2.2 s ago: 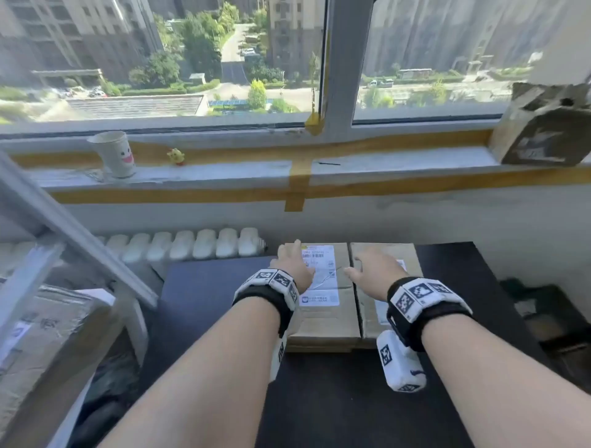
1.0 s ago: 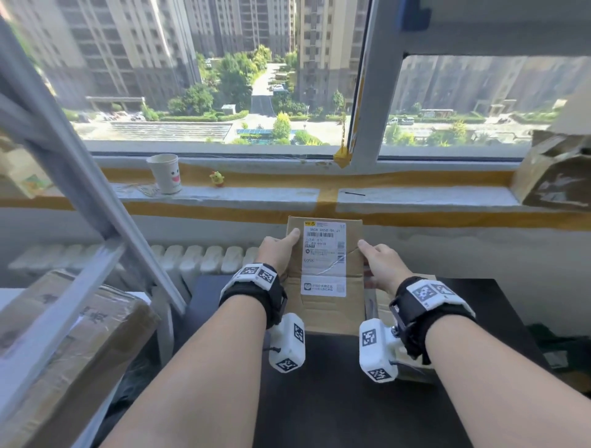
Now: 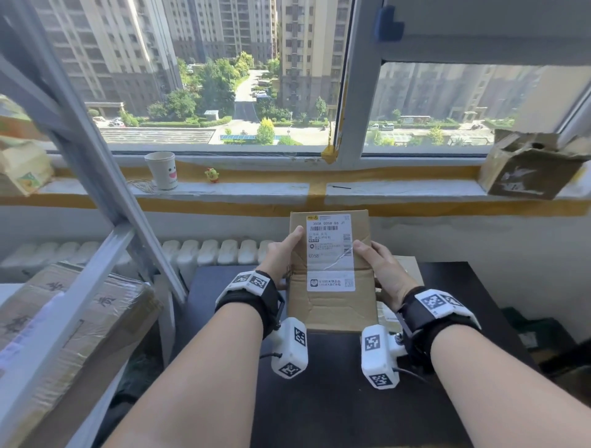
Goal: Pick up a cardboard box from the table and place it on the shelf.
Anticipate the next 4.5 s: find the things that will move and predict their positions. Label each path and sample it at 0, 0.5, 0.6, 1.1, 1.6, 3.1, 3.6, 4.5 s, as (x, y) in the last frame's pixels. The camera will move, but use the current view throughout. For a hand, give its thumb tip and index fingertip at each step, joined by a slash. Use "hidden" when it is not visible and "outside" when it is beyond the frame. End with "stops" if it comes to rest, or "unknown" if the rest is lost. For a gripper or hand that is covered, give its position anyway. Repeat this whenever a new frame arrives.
creased cardboard box with yellow-marked label: (331, 271) (356, 439) outside outside hidden hidden hidden hidden
left hand: (307, 224)/(302, 249) (307, 370)/(333, 405) (298, 410)/(328, 446) outside unknown
right hand: (354, 243)/(362, 243) (387, 388)/(375, 367) (384, 413)/(370, 398) outside unknown

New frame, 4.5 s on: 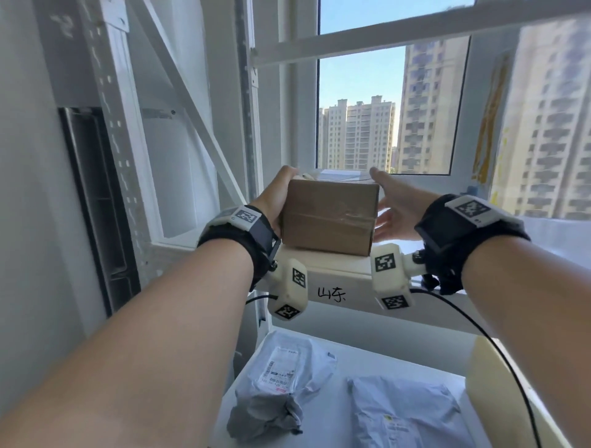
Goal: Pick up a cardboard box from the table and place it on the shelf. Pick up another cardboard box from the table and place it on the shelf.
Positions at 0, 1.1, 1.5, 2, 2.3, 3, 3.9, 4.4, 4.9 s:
left hand: (302, 172)/(312, 192) (370, 189)/(371, 177) outside unknown
right hand: (364, 167)/(364, 201) (457, 234)/(462, 251) outside unknown

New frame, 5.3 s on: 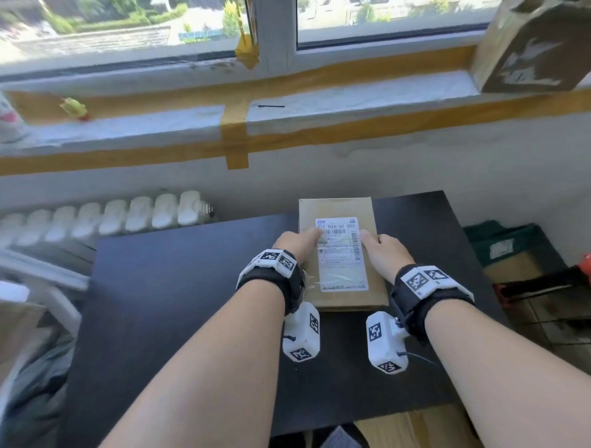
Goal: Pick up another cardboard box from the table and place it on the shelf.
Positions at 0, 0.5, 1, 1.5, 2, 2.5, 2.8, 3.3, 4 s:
taped cardboard box with purple-marked label: (341, 253) (340, 235) (317, 230) (296, 274) (304, 440) outside outside hidden hidden
left hand: (319, 229)/(310, 247) (317, 200)/(305, 215) (295, 198)/(275, 207) (272, 234)/(271, 239) (267, 396)/(272, 350) outside outside unknown
right hand: (363, 229)/(364, 248) (375, 200)/(368, 219) (358, 190)/(348, 218) (330, 235)/(313, 254) (351, 400)/(326, 394) outside outside unknown

